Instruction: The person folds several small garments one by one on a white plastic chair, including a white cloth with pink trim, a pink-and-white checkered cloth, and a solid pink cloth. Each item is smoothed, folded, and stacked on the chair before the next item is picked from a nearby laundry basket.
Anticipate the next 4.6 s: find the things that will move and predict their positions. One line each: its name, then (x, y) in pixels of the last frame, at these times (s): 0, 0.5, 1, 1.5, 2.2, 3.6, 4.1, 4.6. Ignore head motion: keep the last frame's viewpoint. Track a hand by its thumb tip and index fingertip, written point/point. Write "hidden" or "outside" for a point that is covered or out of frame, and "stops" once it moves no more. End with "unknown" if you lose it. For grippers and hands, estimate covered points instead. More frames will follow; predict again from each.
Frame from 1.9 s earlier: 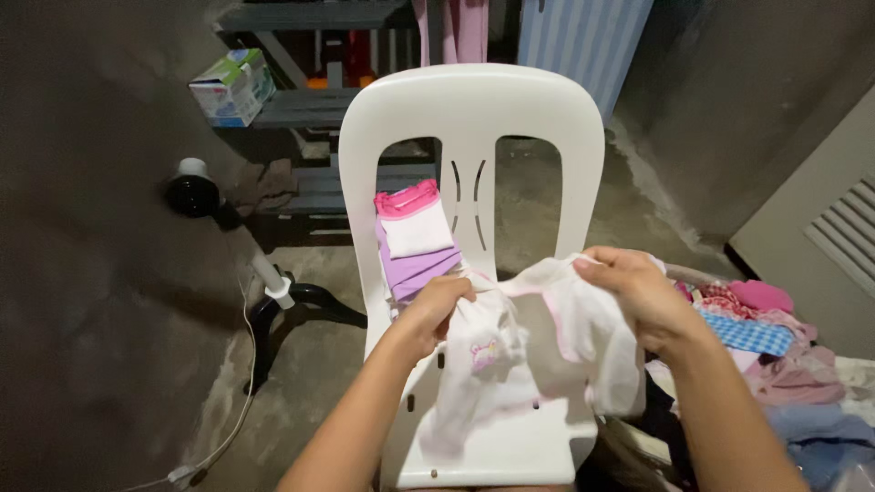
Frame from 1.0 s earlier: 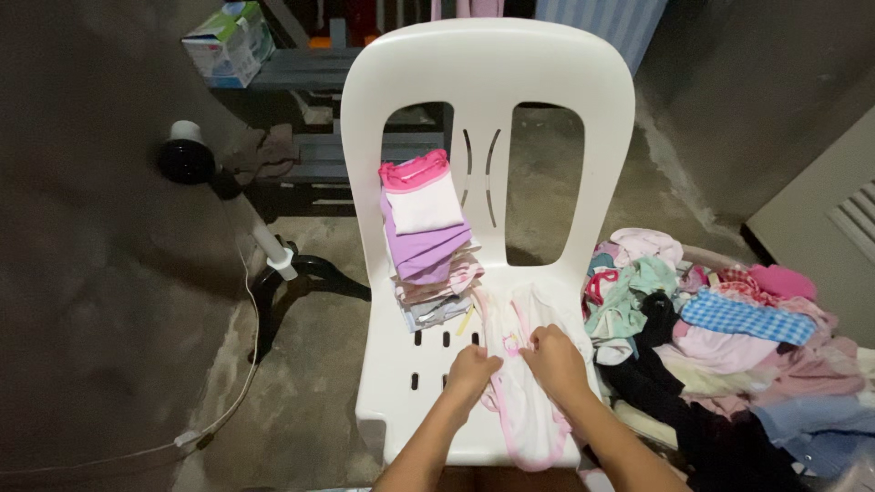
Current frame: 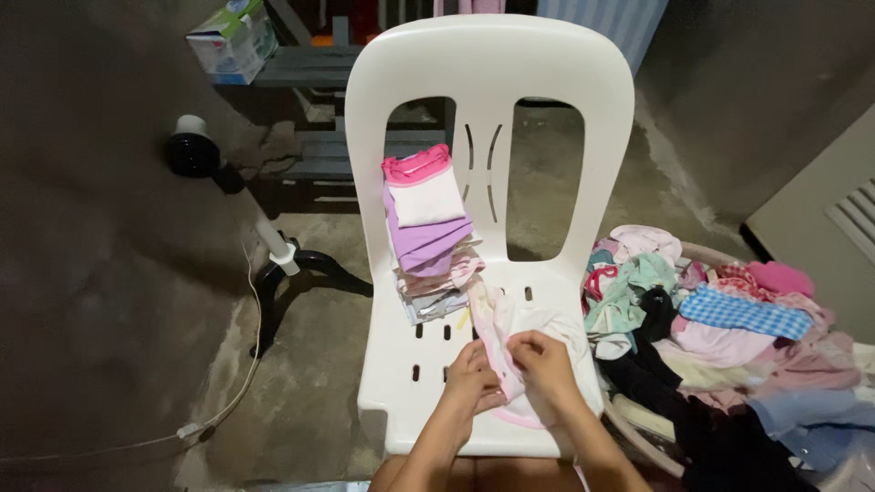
left hand: (493, 382)/(490, 349) (491, 355)/(489, 336) (494, 346)/(497, 331) (503, 324)/(503, 310) (510, 320)/(505, 316) (503, 382)/(494, 369) (499, 365)/(503, 363) (491, 340)/(491, 332)
right hand: (511, 347)/(507, 346) (515, 331)/(515, 329) (507, 330)/(508, 330) (509, 318)/(513, 312) (518, 317)/(515, 315) (510, 377)/(517, 367) (516, 364)/(517, 363) (514, 342)/(518, 340)

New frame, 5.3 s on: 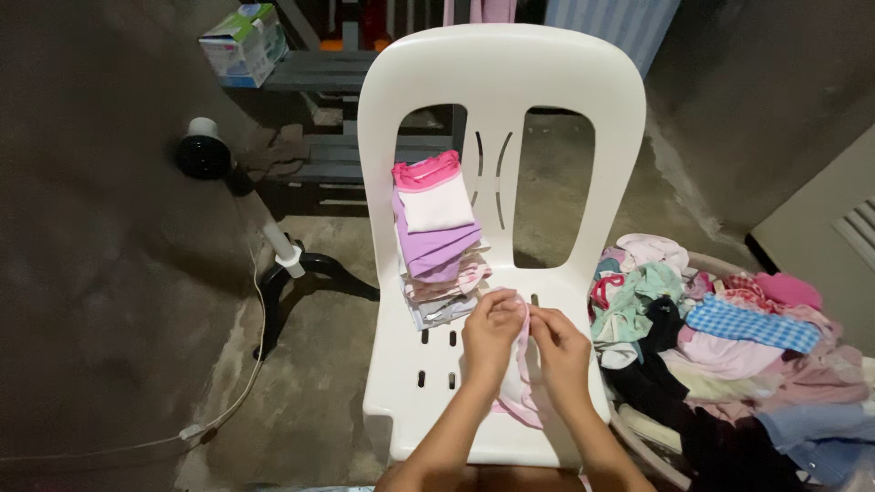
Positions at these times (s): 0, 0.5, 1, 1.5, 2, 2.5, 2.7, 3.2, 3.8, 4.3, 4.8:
left hand: (520, 315)/(513, 296) (518, 316)/(519, 305) (524, 315)/(518, 307) (513, 352)/(499, 345) (482, 358)/(476, 349) (466, 346)/(480, 355) (471, 355)/(485, 359) (481, 363)/(482, 362) (484, 365)/(486, 370) (482, 366)/(487, 366) (476, 365)/(484, 361)
right hand: (529, 319)/(525, 310) (532, 322)/(526, 313) (527, 316)/(525, 312) (525, 329)/(519, 319) (541, 348)/(544, 341) (520, 351)/(529, 348) (519, 357)/(529, 354) (507, 351)/(505, 343) (510, 359)/(512, 358) (505, 368)/(501, 363) (507, 369)/(507, 363)

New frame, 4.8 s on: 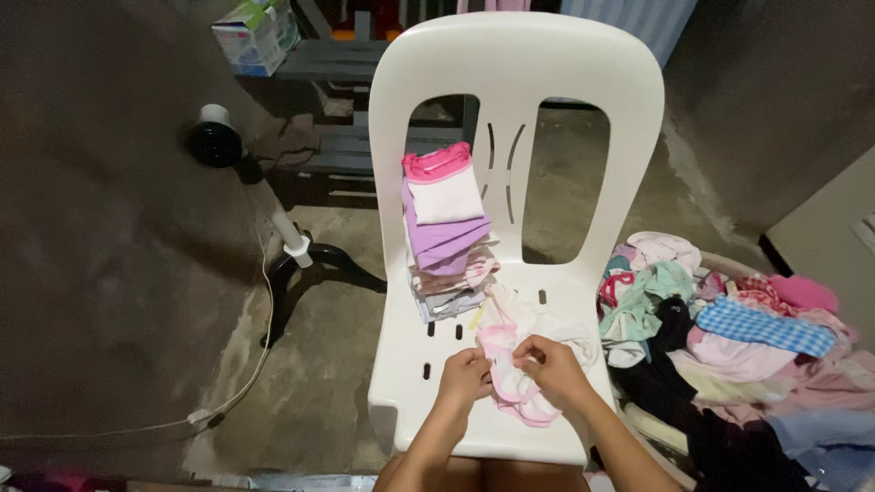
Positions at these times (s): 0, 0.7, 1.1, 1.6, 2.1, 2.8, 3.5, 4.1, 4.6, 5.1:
white baby garment with pink trim: (521, 353) (523, 351) (522, 353) (530, 356) (528, 350) (536, 359) (534, 356) stops
left hand: (488, 362)/(496, 358) (487, 362)/(494, 358) (485, 361)/(494, 357) (507, 338)/(508, 328) (514, 338)/(513, 328) (512, 342)/(513, 327) (520, 346)/(517, 340) (513, 348)/(512, 332) (525, 348)/(518, 334) (527, 356)/(523, 341)
right hand: (519, 366)/(519, 360) (514, 381)/(513, 372) (522, 372)/(524, 352) (540, 336)/(536, 333) (534, 341)/(534, 335) (560, 335)/(557, 332) (539, 346)/(539, 342) (529, 346)/(533, 339) (533, 352)/(534, 348) (540, 362)/(536, 359)

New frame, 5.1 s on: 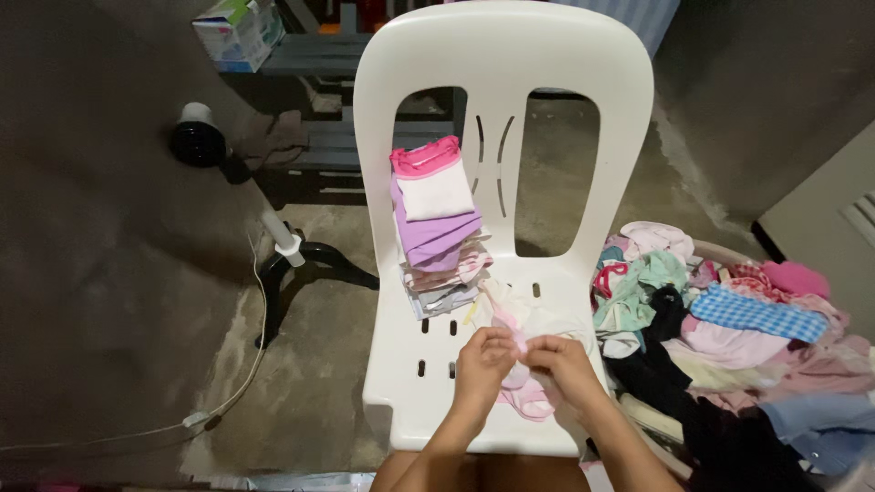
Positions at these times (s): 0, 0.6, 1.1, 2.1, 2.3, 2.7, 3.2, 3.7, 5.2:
white baby garment with pink trim: (526, 350) (515, 356) (530, 341) (597, 252) (604, 260) (636, 289) (643, 258) (599, 243) (604, 272)
left hand: (514, 354)/(510, 339) (481, 331)/(480, 327) (529, 310)/(524, 285) (587, 178)/(588, 145) (590, 191)/(592, 153) (593, 260)/(591, 251) (542, 242)/(548, 231) (496, 180)/(504, 165) (505, 197)/(502, 194)
right hand: (527, 360)/(524, 356) (509, 312)/(509, 298) (557, 288)/(568, 289) (618, 181)/(614, 176) (616, 162)/(621, 161) (640, 191)/(643, 193) (705, 171)/(706, 171) (716, 164)/(731, 176) (710, 227)/(710, 250)

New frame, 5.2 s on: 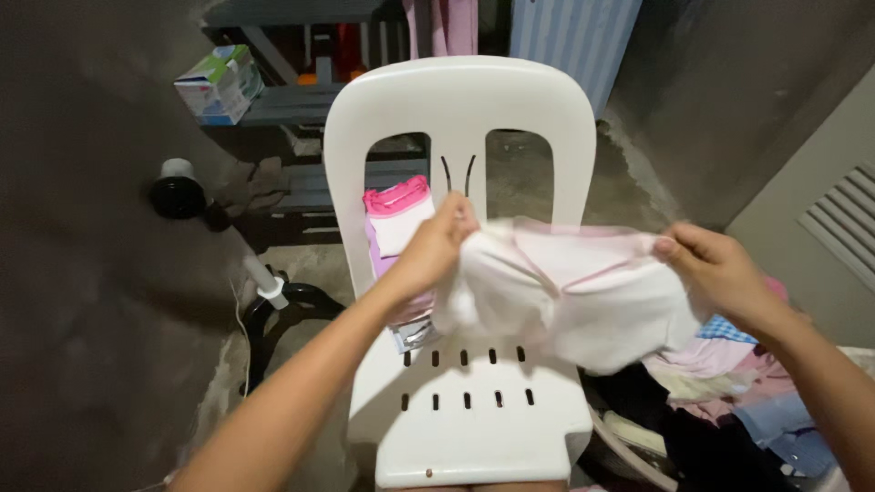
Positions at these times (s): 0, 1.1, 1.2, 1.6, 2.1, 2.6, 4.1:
white baby garment with pink trim: (567, 290) (522, 363) (518, 367) (504, 371) (507, 383) (513, 367) (514, 373)
left hand: (471, 227)/(469, 225) (470, 290)/(473, 279) (477, 314)/(482, 298) (452, 468)/(469, 432) (451, 450)/(455, 433) (453, 412)/(449, 385) (502, 366)/(481, 331)
right hand: (657, 242)/(660, 263) (441, 410)/(432, 404) (439, 430)/(420, 408) (595, 439)/(566, 414) (610, 428)/(593, 414) (590, 387)/(594, 366) (581, 338)/(578, 328)

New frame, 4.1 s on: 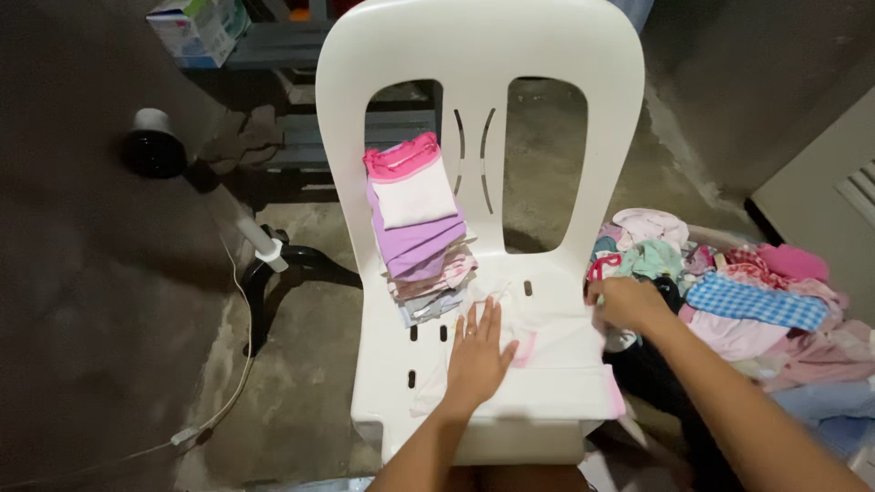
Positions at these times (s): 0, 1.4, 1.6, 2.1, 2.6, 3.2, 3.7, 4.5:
white baby garment with pink trim: (526, 353) (519, 349) (522, 366) (516, 363) (522, 359) (522, 356) (517, 354) (500, 358)
left hand: (514, 345)/(494, 307) (495, 300)/(490, 281) (492, 352)/(507, 330) (426, 397)/(436, 391) (460, 411)/(462, 402) (458, 414)/(456, 408) (468, 365)/(444, 335) (406, 361)/(403, 343)
right hand: (602, 319)/(599, 307) (516, 301)/(505, 249) (538, 333)/(529, 318) (606, 403)/(584, 401) (579, 384)/(589, 374) (578, 377)/(576, 375) (521, 368)/(516, 353) (517, 389)/(515, 341)

